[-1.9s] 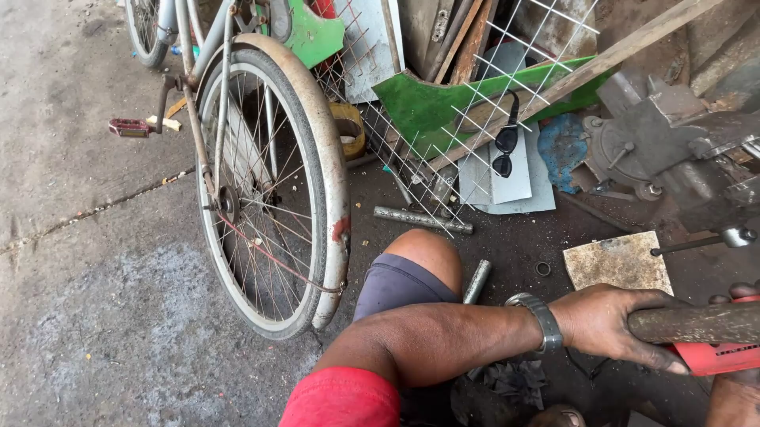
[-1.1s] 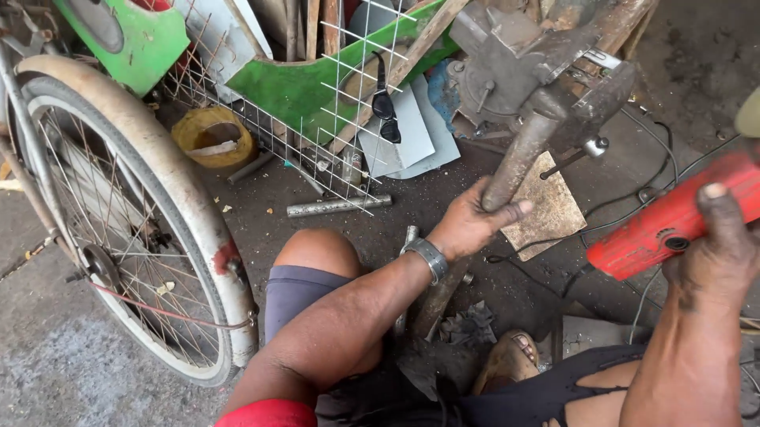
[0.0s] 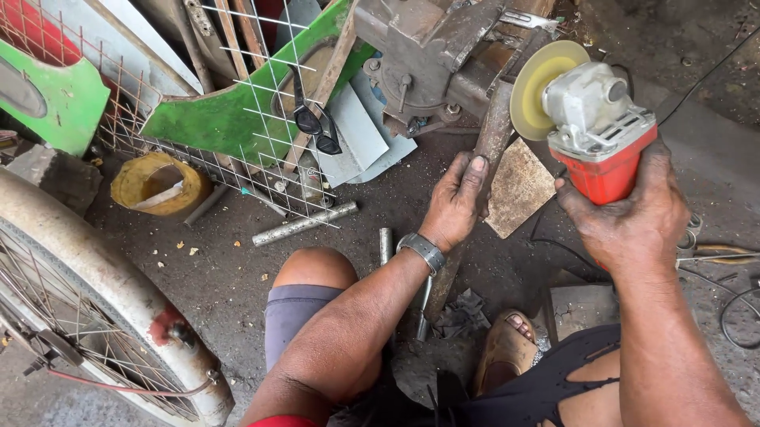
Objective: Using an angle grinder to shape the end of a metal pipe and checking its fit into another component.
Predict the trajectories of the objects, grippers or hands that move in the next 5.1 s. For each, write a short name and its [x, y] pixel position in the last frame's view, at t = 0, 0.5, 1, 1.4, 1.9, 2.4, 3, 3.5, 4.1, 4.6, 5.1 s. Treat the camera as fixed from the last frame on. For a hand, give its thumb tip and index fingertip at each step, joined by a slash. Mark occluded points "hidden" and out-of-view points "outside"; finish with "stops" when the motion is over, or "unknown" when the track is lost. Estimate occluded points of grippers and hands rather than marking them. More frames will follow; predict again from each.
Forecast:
red angle grinder with yellow disc: [601, 164] [602, 157] [600, 163] [604, 165] [617, 157] [594, 158] [611, 168] [606, 170] [609, 163] [590, 165] [602, 164]
right hand: [564, 187]/[627, 143] [564, 180]/[626, 149] [564, 183]/[633, 135] [567, 185]/[646, 130] [578, 178]/[643, 148] [559, 180]/[627, 132] [569, 184]/[634, 145] [566, 182]/[652, 134] [573, 184]/[642, 141] [558, 183]/[611, 150] [566, 180]/[639, 132]

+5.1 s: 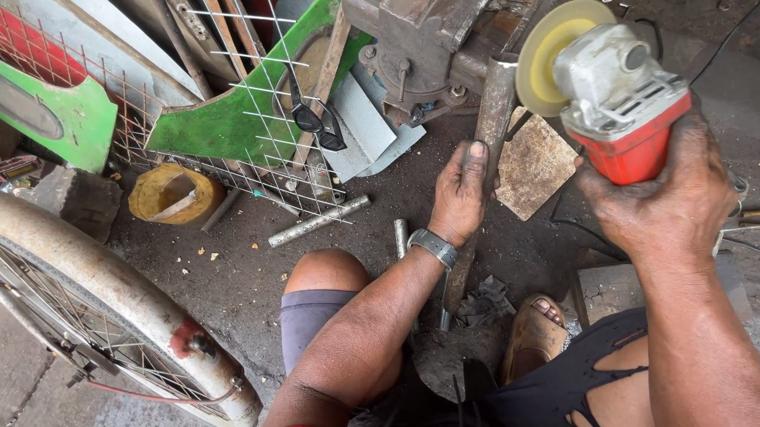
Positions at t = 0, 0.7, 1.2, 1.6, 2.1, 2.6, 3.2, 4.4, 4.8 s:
red angle grinder with yellow disc: [625, 139] [626, 146] [612, 139] [662, 134] [620, 149] [638, 143] [624, 148] [645, 150] [627, 146]
left hand: [478, 149]/[488, 168] [467, 145]/[502, 167] [464, 143]/[501, 167] [481, 151]/[489, 159] [499, 153]/[488, 172] [499, 153]/[492, 170] [494, 151]/[492, 172] stops
right hand: [584, 159]/[667, 99] [584, 165]/[655, 116] [576, 165]/[646, 98] [605, 151]/[680, 106] [585, 175]/[658, 110] [599, 171]/[667, 108] [583, 174]/[661, 112] [594, 170]/[664, 121] [585, 172]/[650, 125]

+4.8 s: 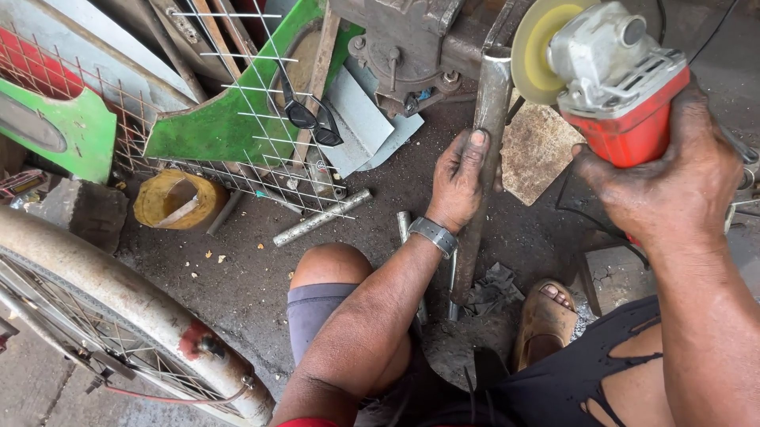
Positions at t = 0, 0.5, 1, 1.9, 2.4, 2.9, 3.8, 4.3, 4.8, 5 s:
red angle grinder with yellow disc: [626, 121] [636, 124] [622, 132] [604, 131] [635, 114] [602, 130] [640, 122] [591, 126] [654, 125] [629, 128]
left hand: [482, 136]/[490, 159] [477, 136]/[490, 158] [490, 139]/[483, 161] [472, 135]/[489, 161] [464, 131]/[488, 149] [461, 124]/[482, 146] [455, 122]/[491, 151] [446, 119]/[482, 150] [467, 121]/[504, 155] [463, 118]/[504, 157]
right hand: [583, 151]/[648, 97] [586, 147]/[655, 93] [590, 161]/[659, 91] [572, 160]/[645, 91] [589, 143]/[647, 99] [569, 161]/[633, 106] [592, 142]/[662, 96] [562, 158]/[625, 89] [587, 144]/[665, 75] [588, 151]/[650, 93]

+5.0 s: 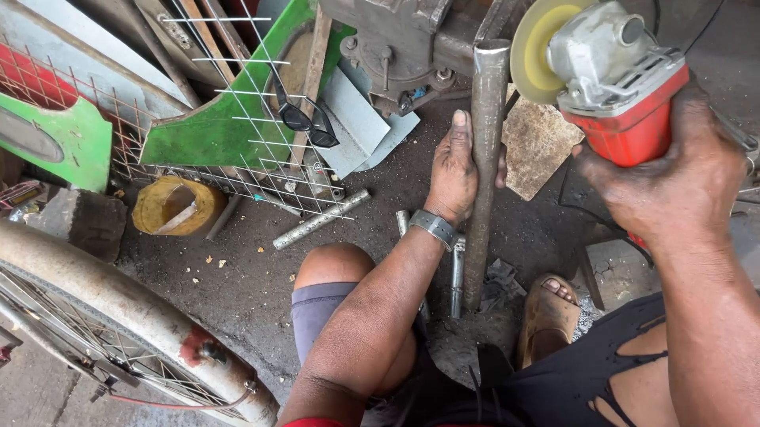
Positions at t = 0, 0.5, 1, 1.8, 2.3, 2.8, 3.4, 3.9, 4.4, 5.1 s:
red angle grinder with yellow disc: [626, 120] [612, 124] [642, 109] [619, 120] [613, 122] [618, 122] [606, 123] [619, 120] [630, 111] [613, 119]
left hand: [459, 113]/[500, 152] [462, 116]/[495, 147] [449, 119]/[503, 142] [477, 124]/[497, 145] [476, 124]/[502, 144] [476, 126]/[496, 147] [462, 122]/[507, 142] [469, 125]/[499, 141] [461, 123]/[499, 143] [449, 116]/[501, 145]
right hand: [585, 143]/[647, 83] [582, 150]/[653, 77] [589, 134]/[657, 77] [578, 148]/[639, 93] [585, 147]/[655, 77] [586, 149]/[659, 88] [576, 158]/[637, 94] [587, 149]/[660, 68] [590, 143]/[653, 79] [579, 150]/[640, 88]

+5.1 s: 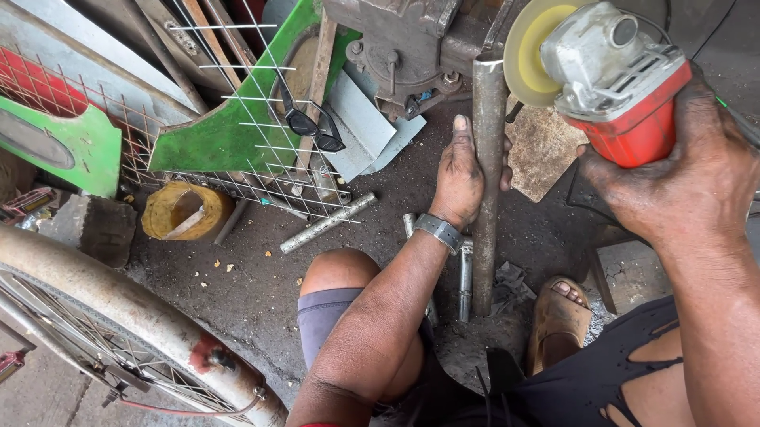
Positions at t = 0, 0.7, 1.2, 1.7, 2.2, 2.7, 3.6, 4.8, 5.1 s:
red angle grinder with yellow disc: [626, 121] [678, 116] [613, 127] [628, 118] [648, 110] [634, 119] [654, 106] [669, 112] [673, 117]
left hand: [457, 120]/[509, 148] [487, 119]/[499, 128] [491, 123]/[489, 138] [501, 126]/[489, 134] [489, 123]/[494, 141] [490, 122]/[501, 145] [493, 125]/[499, 136] [533, 135]/[493, 141] [531, 131]/[486, 145]
right hand: [591, 153]/[654, 88] [609, 143]/[680, 77] [578, 153]/[644, 80] [596, 147]/[641, 87] [591, 133]/[656, 65] [597, 145]/[659, 77] [603, 139]/[668, 87] [620, 136]/[708, 46] [614, 141]/[691, 66]

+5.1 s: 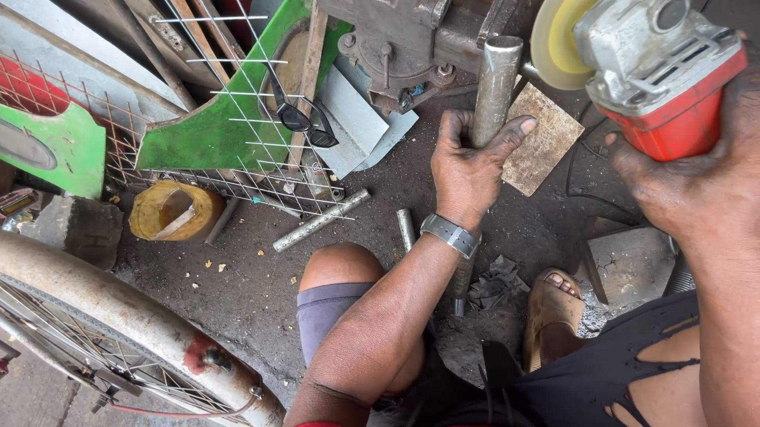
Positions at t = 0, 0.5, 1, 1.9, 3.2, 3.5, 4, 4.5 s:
rusty metal pipe: [482, 160] [485, 159] [485, 160] [492, 164] [481, 166] [473, 166] [439, 161] [142, 176]
red angle grinder with yellow disc: [669, 108] [628, 115] [665, 100] [623, 112] [607, 111] [618, 98] [640, 113] [527, 150]
left hand: [527, 124]/[482, 138] [530, 120]/[484, 139] [493, 115]/[512, 116] [489, 112]/[497, 132] [464, 108]/[500, 121] [448, 105]/[491, 117] [395, 102]/[441, 120] [52, 144]/[131, 141]
right hand: [610, 132]/[686, 57] [602, 139]/[699, 38] [594, 124]/[668, 48] [593, 137]/[657, 73] [578, 141]/[640, 85] [581, 132]/[661, 47] [579, 140]/[662, 81] [490, 179]/[527, 120]

